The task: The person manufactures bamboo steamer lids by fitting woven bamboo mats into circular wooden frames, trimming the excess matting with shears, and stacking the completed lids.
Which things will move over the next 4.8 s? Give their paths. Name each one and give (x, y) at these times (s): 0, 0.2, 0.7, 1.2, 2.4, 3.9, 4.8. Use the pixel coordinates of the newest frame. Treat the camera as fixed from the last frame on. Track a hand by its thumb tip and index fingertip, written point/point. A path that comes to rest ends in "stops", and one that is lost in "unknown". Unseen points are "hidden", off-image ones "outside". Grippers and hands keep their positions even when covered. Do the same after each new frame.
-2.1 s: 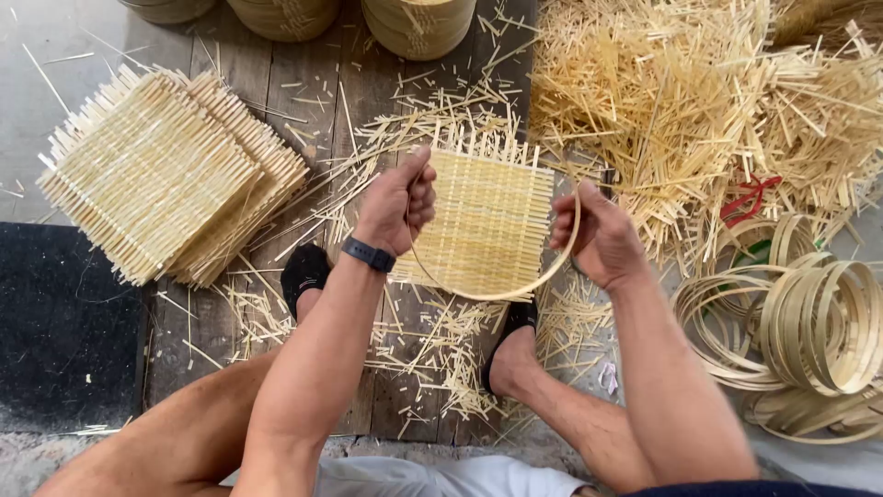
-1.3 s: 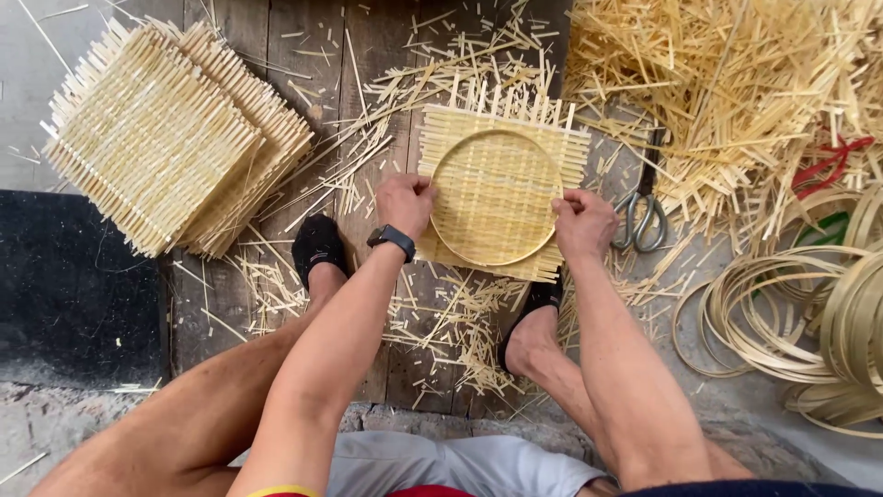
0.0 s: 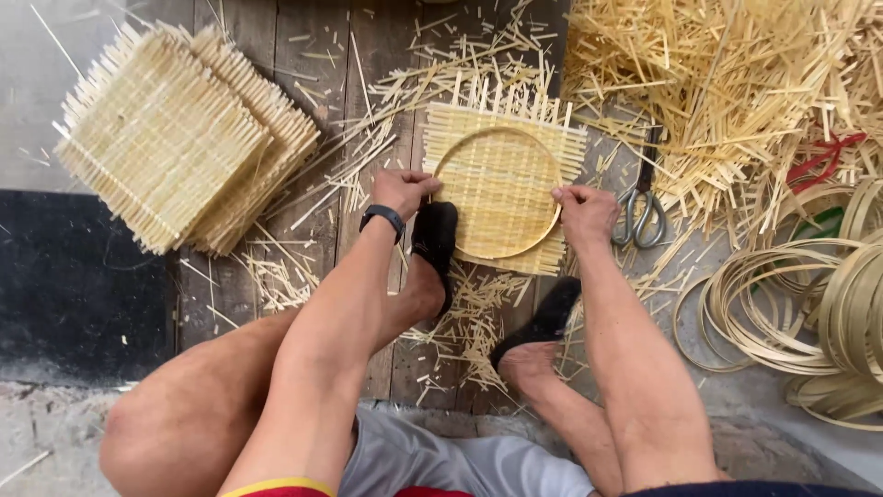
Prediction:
woven bamboo mat: (499, 186) (499, 186) (518, 165) (513, 168) (473, 204) (487, 206) (488, 200)
thin bamboo hoop: (497, 192) (494, 194) (506, 182) (504, 186) (463, 206) (486, 205) (492, 201)
round wooden mold with handle: hidden hidden hidden hidden (461, 203) (486, 202) (492, 201)
large metal shears: (643, 193) (643, 193) (643, 193) (643, 193) (632, 198) (554, 196) (562, 191)
left hand: (437, 182)/(429, 177) (432, 183)/(425, 183) (505, 137)/(513, 106) (511, 122)/(512, 125) (425, 259)/(439, 248) (511, 233)/(503, 169) (493, 235)/(499, 164)
right hand: (557, 189)/(565, 189) (555, 192)/(564, 191) (461, 250)/(479, 182) (485, 202)/(483, 170) (607, 243)/(621, 232) (560, 214)/(579, 205) (567, 215)/(584, 203)

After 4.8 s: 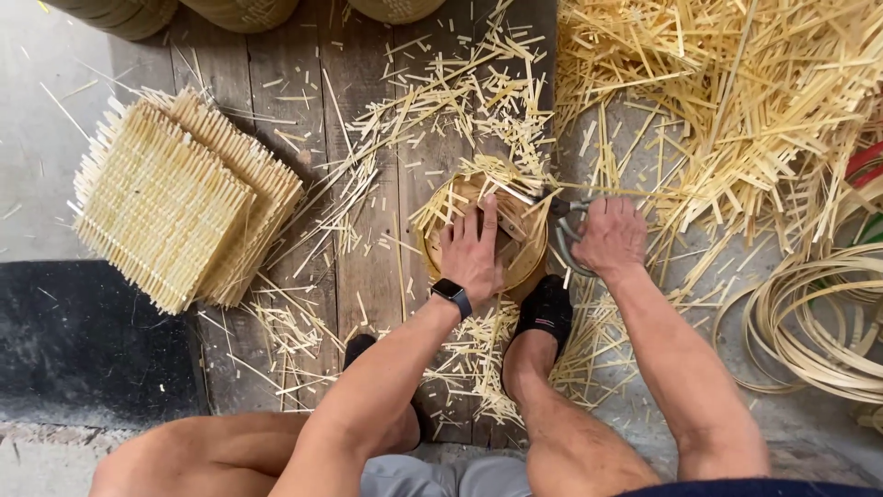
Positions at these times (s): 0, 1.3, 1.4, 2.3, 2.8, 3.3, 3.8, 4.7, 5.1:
thin bamboo hoop: (486, 232) (483, 229) (484, 224) (488, 222) (491, 232) (491, 239) (486, 237) (489, 249) (491, 243)
round wooden mold with handle: (486, 232) (483, 229) (483, 224) (488, 221) (492, 231) (492, 238) (487, 237) (488, 252) (489, 246)
large metal shears: (563, 214) (567, 209) (580, 206) (590, 208) (587, 215) (578, 208) (583, 210) (664, 197) (664, 197)
left hand: (492, 264)/(486, 195) (500, 265)/(522, 216) (501, 261)/(512, 201) (504, 275)/(500, 192) (478, 267)/(523, 215) (528, 267)/(514, 202) (503, 285)/(526, 229) (510, 194)/(503, 185) (520, 191)/(508, 180)
right hand: (579, 232)/(597, 218) (587, 215)/(607, 209) (599, 219)/(618, 216) (611, 217)/(625, 220) (602, 223)/(621, 216) (579, 232)/(613, 212) (576, 232)/(608, 217) (550, 246)/(553, 239) (543, 239)/(547, 241)

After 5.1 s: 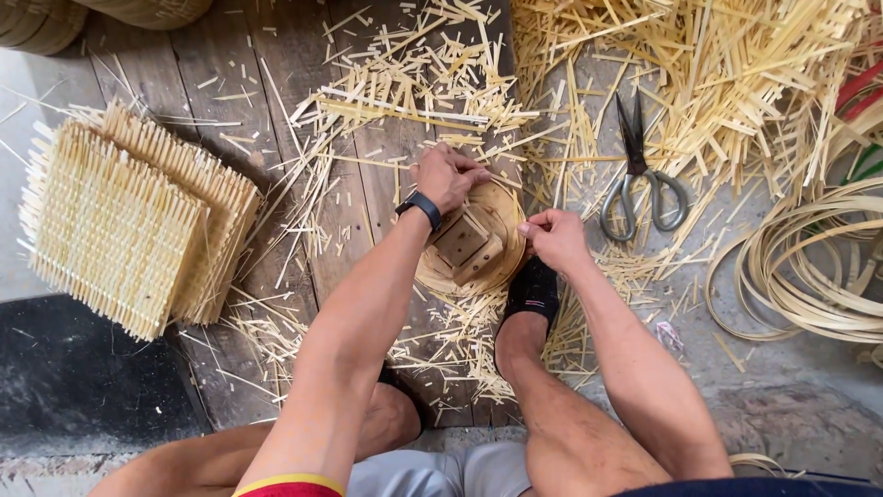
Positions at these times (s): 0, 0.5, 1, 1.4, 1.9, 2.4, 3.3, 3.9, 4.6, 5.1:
woven bamboo mat: hidden hidden hidden hidden (468, 218) (476, 206) (440, 217) outside outside outside
thin bamboo hoop: (466, 235) (463, 247) (463, 225) (458, 210) (471, 224) (475, 207) (440, 220) outside outside outside
round wooden mold with handle: (465, 239) (461, 250) (459, 227) (453, 212) (476, 247) (542, 249) (633, 253) (620, 252) (622, 265) (449, 250)
left hand: (490, 178)/(477, 168) (409, 230)/(401, 225) (420, 270)/(417, 261) (430, 258)/(431, 250) (432, 245)/(435, 214) (390, 191)/(408, 191) (492, 263)/(487, 227) outside outside (422, 210)/(419, 192)
right hand: (520, 225)/(526, 226) (521, 245)/(535, 239) (514, 260)/(509, 260) (507, 243)/(506, 244) (485, 242)/(488, 209) (617, 230)/(581, 207) (619, 244)/(667, 218) (611, 247)/(666, 218) (620, 250)/(666, 225) (529, 233)/(514, 219)

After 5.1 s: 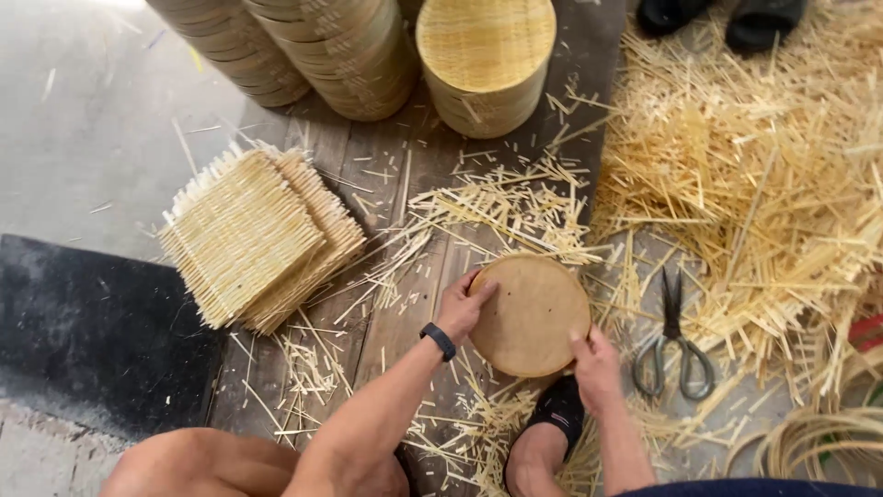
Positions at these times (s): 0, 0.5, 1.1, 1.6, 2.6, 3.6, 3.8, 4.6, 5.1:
round wooden mold with handle: (527, 315) (509, 318) (501, 314) (487, 304) hidden hidden hidden hidden hidden
woven bamboo mat: (241, 235) (229, 245) (269, 239) (378, 235) (521, 291) (519, 280) stops
thin bamboo hoop: hidden hidden hidden hidden hidden outside outside outside (615, 376)
left hand: (494, 284)/(491, 271) (285, 282)/(270, 259) (322, 250)/(315, 237) (410, 294)/(415, 286) (463, 291)/(453, 280) (498, 345)/(538, 300) (513, 340)/(539, 282) (545, 341)/(543, 293) (544, 285)/(545, 310)
right hand: (582, 330)/(568, 316) (575, 345)/(562, 348) (574, 339)/(563, 342) (601, 315)/(580, 306) (573, 322)/(579, 316) outside outside outside (760, 368)/(726, 391)

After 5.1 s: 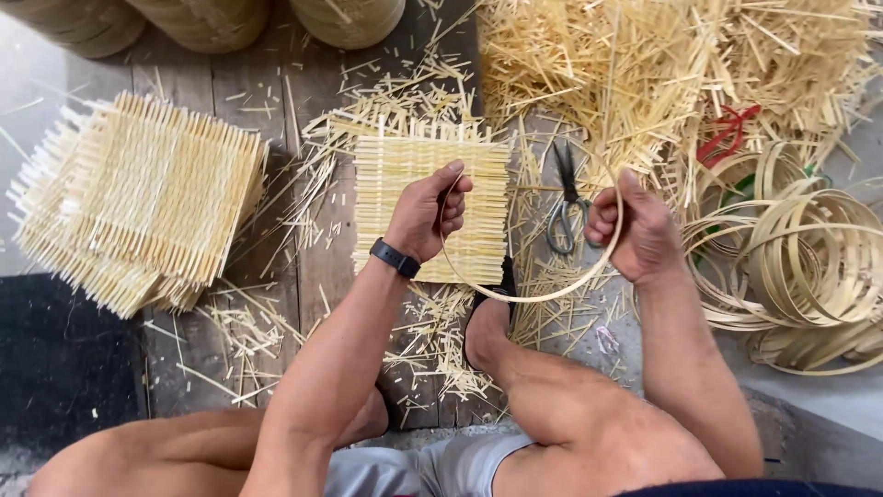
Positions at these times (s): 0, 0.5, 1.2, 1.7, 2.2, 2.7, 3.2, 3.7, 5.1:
woven bamboo mat: (430, 204) (430, 204) (430, 204) (430, 204) (430, 204) (430, 204) (430, 171) (441, 165) (412, 235)
thin bamboo hoop: (531, 224) (477, 205) (430, 202) (431, 196) (432, 195) (430, 193) (424, 183) (433, 179) (401, 237)
left hand: (452, 163)/(459, 188) (391, 149)/(401, 173) (371, 198)/(368, 188) (377, 196)/(369, 192) (375, 194)/(366, 190) (372, 193)/(365, 190) (423, 141)/(425, 128) (419, 130)/(428, 131) (370, 281)/(380, 262)
right hand: (635, 174)/(616, 204) (562, 185)/(553, 174) (486, 194)/(487, 186) (485, 197)/(492, 191) (486, 194)/(493, 187) (487, 193)/(493, 187) (392, 260)/(390, 212) (406, 240)/(397, 199) (557, 242)/(574, 225)

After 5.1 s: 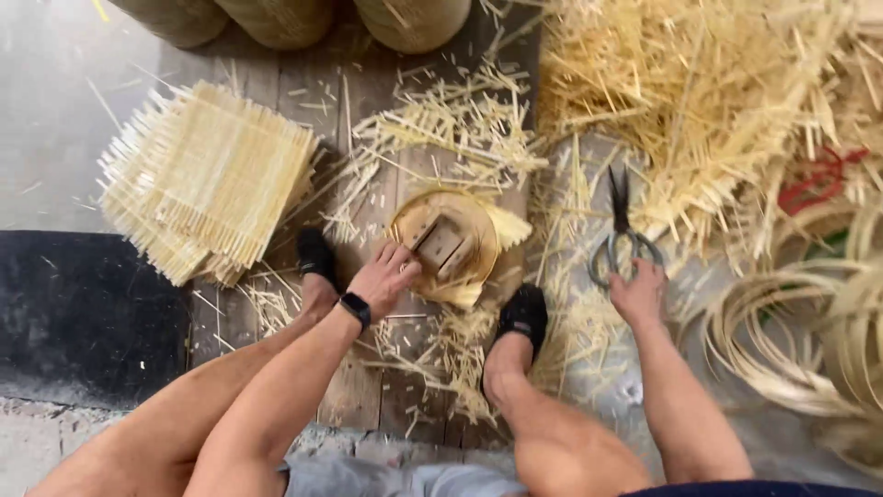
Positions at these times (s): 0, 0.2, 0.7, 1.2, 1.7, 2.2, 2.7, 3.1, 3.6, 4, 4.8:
round wooden mold with handle: (444, 243) (448, 225) (471, 254) (478, 253) (486, 238) (490, 250) (485, 246) (484, 249) (478, 248) (483, 234) (484, 241)
large metal shears: (622, 232) (622, 227) (584, 292) (561, 254) (567, 246) (556, 235) (551, 233) (546, 229) (548, 233) (540, 220) (551, 227)
woven bamboo mat: (455, 244) (456, 222) (472, 250) (477, 250) (483, 235) (488, 244) (485, 235) (485, 239) (479, 237) (484, 224) (486, 230)
thin bamboo hoop: (444, 244) (448, 230) (470, 256) (477, 252) (482, 239) (486, 249) (484, 245) (483, 247) (477, 248) (483, 235) (484, 241)
left hand: (407, 282)/(419, 267) (468, 255)/(422, 198) (484, 281)/(479, 221) (490, 285)/(494, 222) (504, 271)/(487, 202) (483, 280)/(507, 217) (512, 266)/(498, 212) (501, 281)/(515, 224) (485, 279)/(516, 236) (511, 253)/(484, 203) (486, 289)/(514, 233)
right hand: (612, 273)/(636, 259) (609, 272)/(638, 258) (573, 311)/(599, 309) (582, 273)/(592, 265) (576, 256)/(594, 250) (568, 256)/(593, 244) (563, 257)/(580, 243) (560, 253)/(584, 241) (574, 254)/(587, 240) (555, 244)/(581, 227) (583, 252)/(589, 232)

